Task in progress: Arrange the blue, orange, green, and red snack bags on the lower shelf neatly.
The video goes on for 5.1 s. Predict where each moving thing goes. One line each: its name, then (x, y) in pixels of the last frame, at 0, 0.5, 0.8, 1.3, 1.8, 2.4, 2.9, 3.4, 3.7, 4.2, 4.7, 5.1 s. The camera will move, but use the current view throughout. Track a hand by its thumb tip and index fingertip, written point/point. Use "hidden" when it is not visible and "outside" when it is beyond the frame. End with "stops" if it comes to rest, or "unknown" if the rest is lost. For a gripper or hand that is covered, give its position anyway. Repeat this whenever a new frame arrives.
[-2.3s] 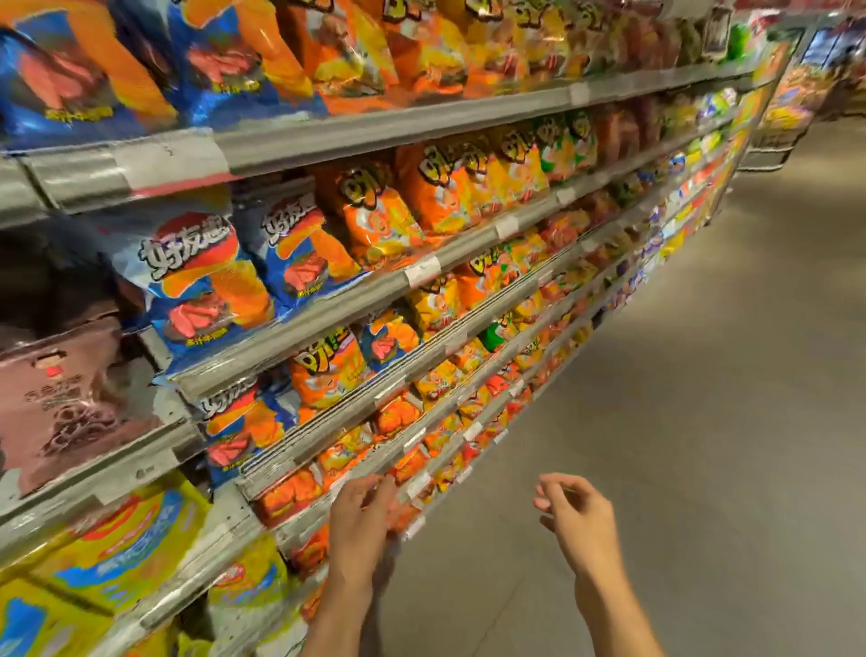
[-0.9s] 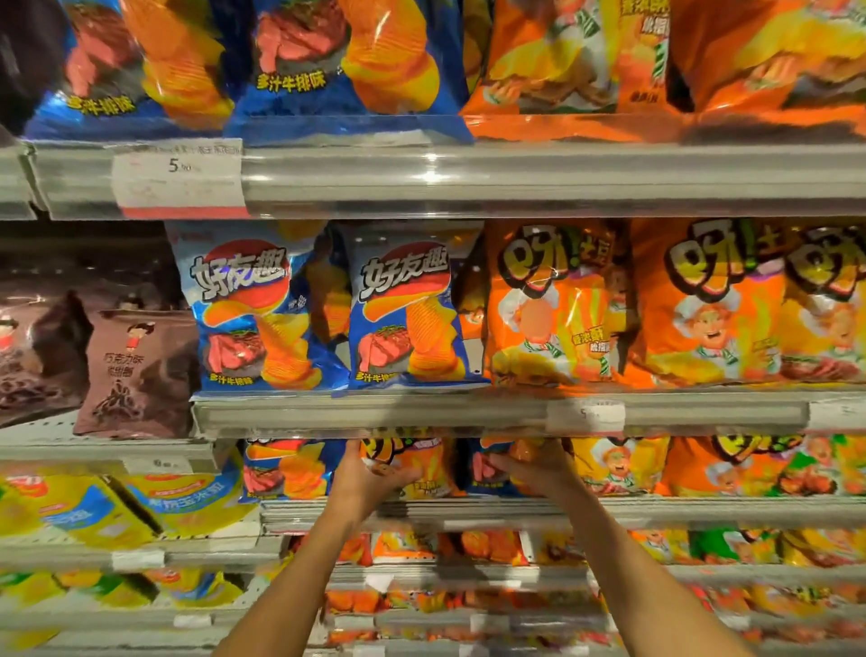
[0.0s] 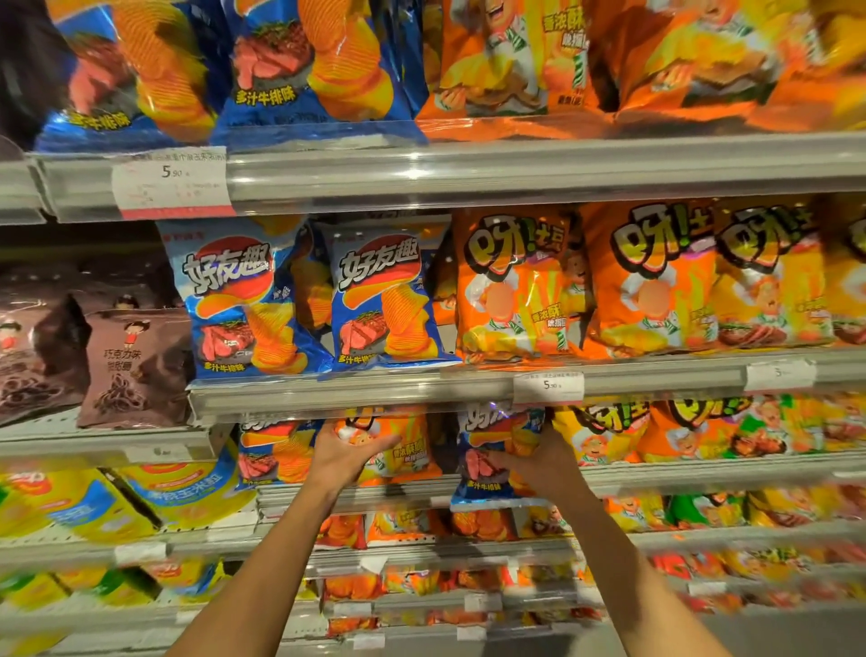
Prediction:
orange potato stick bag: (388, 447) (419, 441) (479, 436) (499, 435) stops
blue chip bag: (498, 454) (526, 515) (589, 529) (645, 492) (459, 507) (377, 447) (384, 446) stops
orange potato stick bag: (693, 428) (693, 428) (693, 428) (693, 428) (693, 428) (693, 428) (693, 428) (693, 428) (693, 428) (704, 428) stops
left hand: (398, 436)/(359, 425) (433, 432)/(394, 408) (484, 430)/(470, 429) (517, 448)/(471, 417) (402, 473)/(407, 469) (327, 512)/(323, 468) (334, 510)/(326, 467) (455, 475)/(456, 473) (571, 461)/(555, 451) (601, 446)/(553, 417) (607, 437)/(558, 411) (617, 423)/(580, 393)
right hand: (487, 456)/(507, 440) (522, 547)/(526, 503) (579, 571)/(582, 529) (622, 527)/(625, 505) (458, 547)/(469, 506) (377, 443)/(395, 429) (375, 454)/(418, 428) (498, 471)/(493, 464) (683, 471)/(686, 462) (688, 448)/(697, 404) (690, 433)/(694, 397) (693, 426)/(700, 396)

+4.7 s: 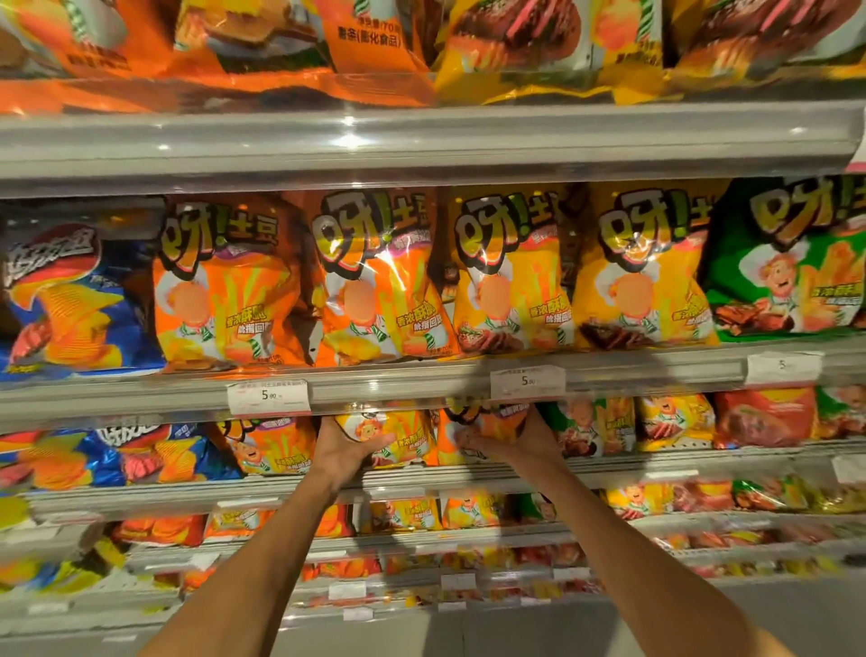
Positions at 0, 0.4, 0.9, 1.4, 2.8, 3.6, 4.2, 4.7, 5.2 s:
yellow potato stick bag: (388, 438) (393, 436) (384, 437) (457, 433) (495, 433) stops
orange potato stick bag: (483, 431) (481, 432) (458, 438) (579, 483) (378, 455) (379, 441) stops
yellow potato stick bag: (674, 421) (674, 421) (674, 421) (674, 421) (674, 421) (674, 421) (674, 421) (664, 423) (649, 428)
left hand: (393, 440)/(357, 411) (399, 427)/(370, 393) (394, 425)/(366, 393) (465, 442)/(446, 444) (297, 522)/(304, 462) (312, 505)/(308, 462) (562, 476)/(557, 458) (611, 423)/(572, 421) (597, 431)/(579, 406)
right hand: (465, 438)/(495, 397) (473, 430)/(504, 395) (452, 431)/(483, 400) (561, 515)/(583, 472) (369, 459)/(390, 434) (372, 453)/(414, 423) (644, 458)/(645, 454) (676, 405)/(677, 384) (672, 401)/(679, 400)

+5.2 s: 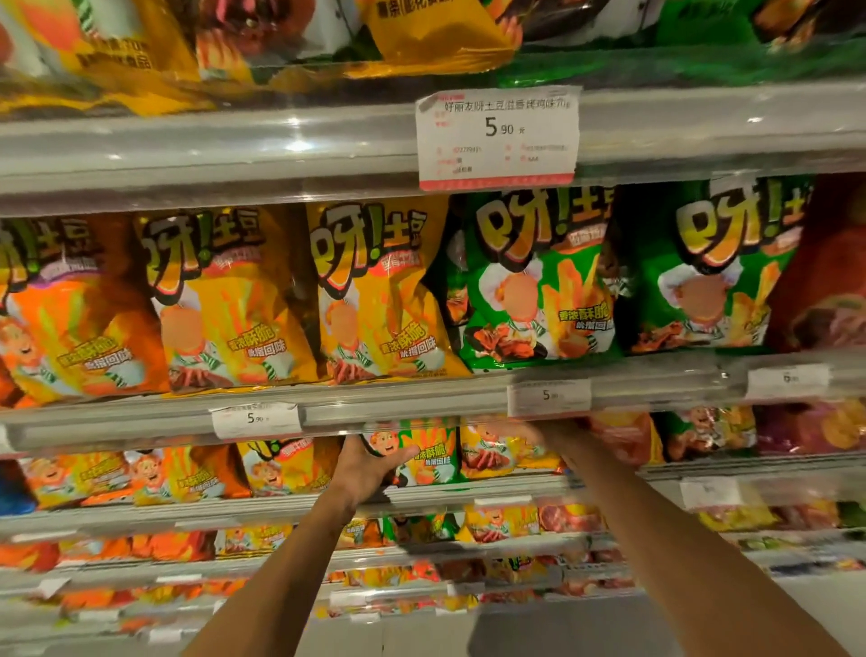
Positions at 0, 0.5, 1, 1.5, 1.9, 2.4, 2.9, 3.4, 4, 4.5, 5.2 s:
green potato stick bag: (415, 454) (411, 457) (441, 451) (519, 444) stops
yellow potato stick bag: (507, 447) (499, 450) (584, 466) (653, 517) (627, 535) (455, 507) (395, 455) stops
left hand: (412, 459)/(397, 431) (412, 456)/(390, 442) (440, 448)/(411, 454) (517, 441)/(486, 444) (518, 446)/(487, 439) (372, 511)/(383, 493) (324, 550)/(322, 489) (328, 535)/(323, 481) (448, 494)/(446, 480) (626, 451)/(589, 430) (629, 437)/(613, 436)
right hand: (516, 421)/(537, 417) (477, 433)/(523, 417) (565, 466)/(605, 441) (644, 567)/(670, 531) (631, 590)/(647, 540) (445, 549)/(462, 496) (384, 434)/(433, 402) (362, 458)/(414, 412) (513, 481)/(514, 469) (739, 451)/(755, 437) (692, 431)/(691, 404)

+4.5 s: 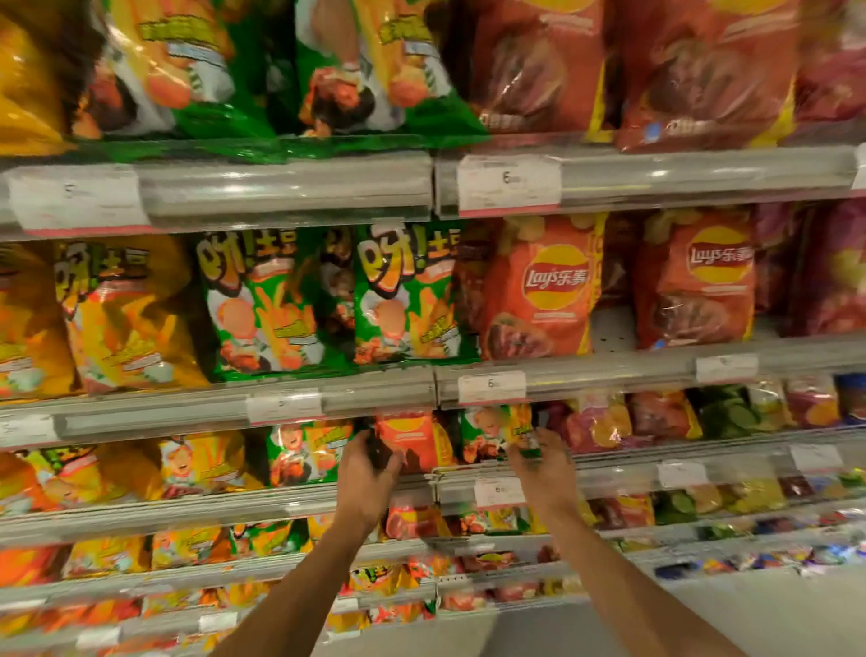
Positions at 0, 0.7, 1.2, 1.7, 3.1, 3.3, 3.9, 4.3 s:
red Lay's chip bag: (413, 442) (418, 442) (409, 443) (412, 438) hidden (502, 434) stops
green potato stick bag: (495, 431) (491, 436) (486, 433) (509, 435) (487, 482) (428, 469) (400, 444) (403, 445)
left hand: (402, 452)/(380, 435) (423, 441)/(411, 441) (411, 435)/(398, 443) (412, 426)/(405, 442) (409, 462)/(411, 458) (337, 509)/(335, 487) (330, 505)/(321, 466) (336, 511)/(321, 468)
right hand: (508, 451)/(531, 438) (482, 435)/(506, 412) (472, 425)/(503, 414) (501, 428)/(524, 403) (480, 521)/(492, 478) (420, 497)/(433, 465) (387, 448)/(423, 425) (389, 444)/(442, 419)

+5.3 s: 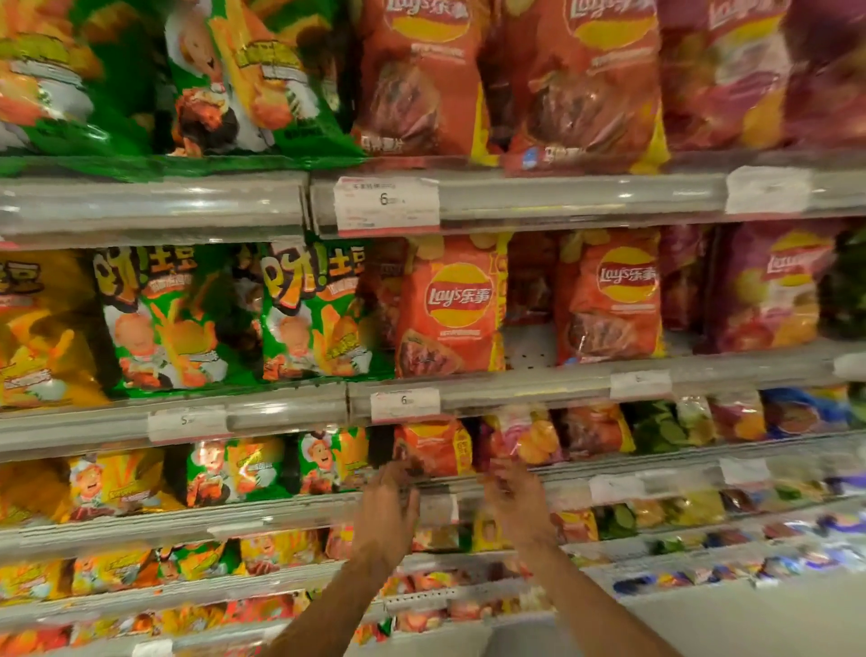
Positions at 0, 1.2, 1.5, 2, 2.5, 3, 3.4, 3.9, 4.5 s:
pink Lay's chip bag: (522, 436) (528, 440) (524, 441) (522, 442) (562, 435) (611, 429) stops
red Lay's chip bag: (597, 429) (585, 435) (588, 433) (608, 430) (702, 440) (754, 453) (723, 469) (551, 452) (502, 443)
left hand: (411, 489)/(413, 477) (525, 451)/(515, 431) (521, 454)/(510, 433) (520, 449)/(500, 431) (563, 438)/(539, 424) (612, 437)/(585, 421) (604, 461)/(573, 443) (482, 500)/(465, 469) (468, 504)/(451, 466)
right hand: (488, 486)/(479, 470) (573, 433)/(583, 417) (571, 426)/(594, 413) (590, 418)/(617, 409) (686, 457)/(706, 433) (734, 480)/(758, 449) (720, 498)/(724, 462) (545, 471)/(560, 430) (492, 443)/(511, 422)

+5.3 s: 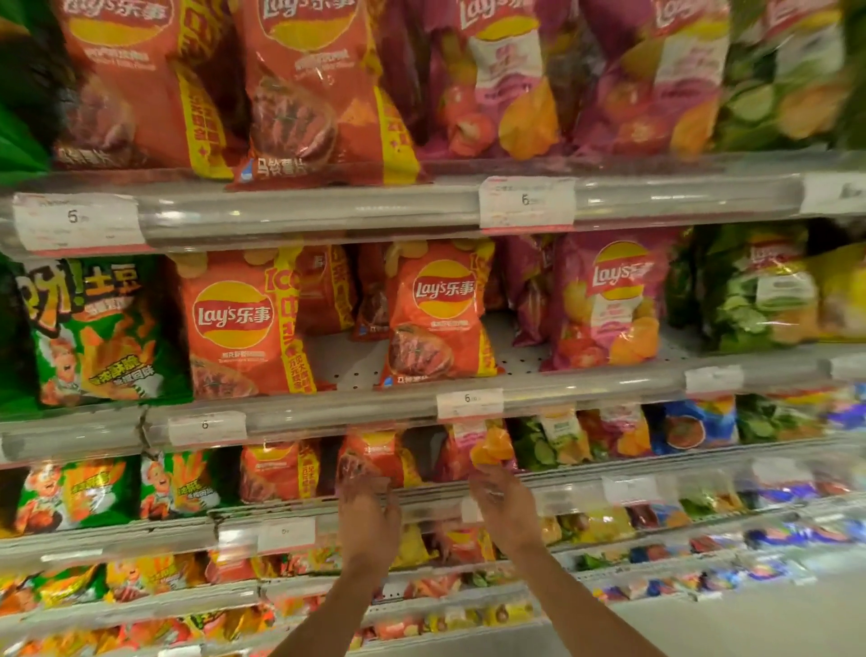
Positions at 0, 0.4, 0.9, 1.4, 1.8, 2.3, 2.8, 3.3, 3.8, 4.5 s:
green Lay's cucumber chip bag: (552, 440) (552, 440) (569, 440) (560, 440) (557, 440) (601, 431) (648, 424) stops
pink Lay's chip bag: (617, 432) (617, 432) (623, 431) (610, 433) (627, 429) (727, 440) (784, 448) (729, 458) (582, 442) (545, 442)
left hand: (389, 498)/(389, 488) (544, 470)/(528, 460) (586, 434)/(554, 427) (584, 436)/(541, 426) (573, 431)/(519, 425) (614, 422)/(559, 423) (665, 428)/(601, 419) (652, 472)/(601, 432) (507, 503)/(486, 463) (501, 510)/(481, 464)
right hand: (470, 483)/(473, 475) (648, 465)/(655, 460) (613, 435)/(621, 424) (597, 428)/(617, 422) (618, 427)/(644, 415) (713, 467)/(726, 445) (769, 490)/(775, 464) (722, 507)/(724, 475) (576, 456)/(583, 425) (537, 449)/(550, 435)

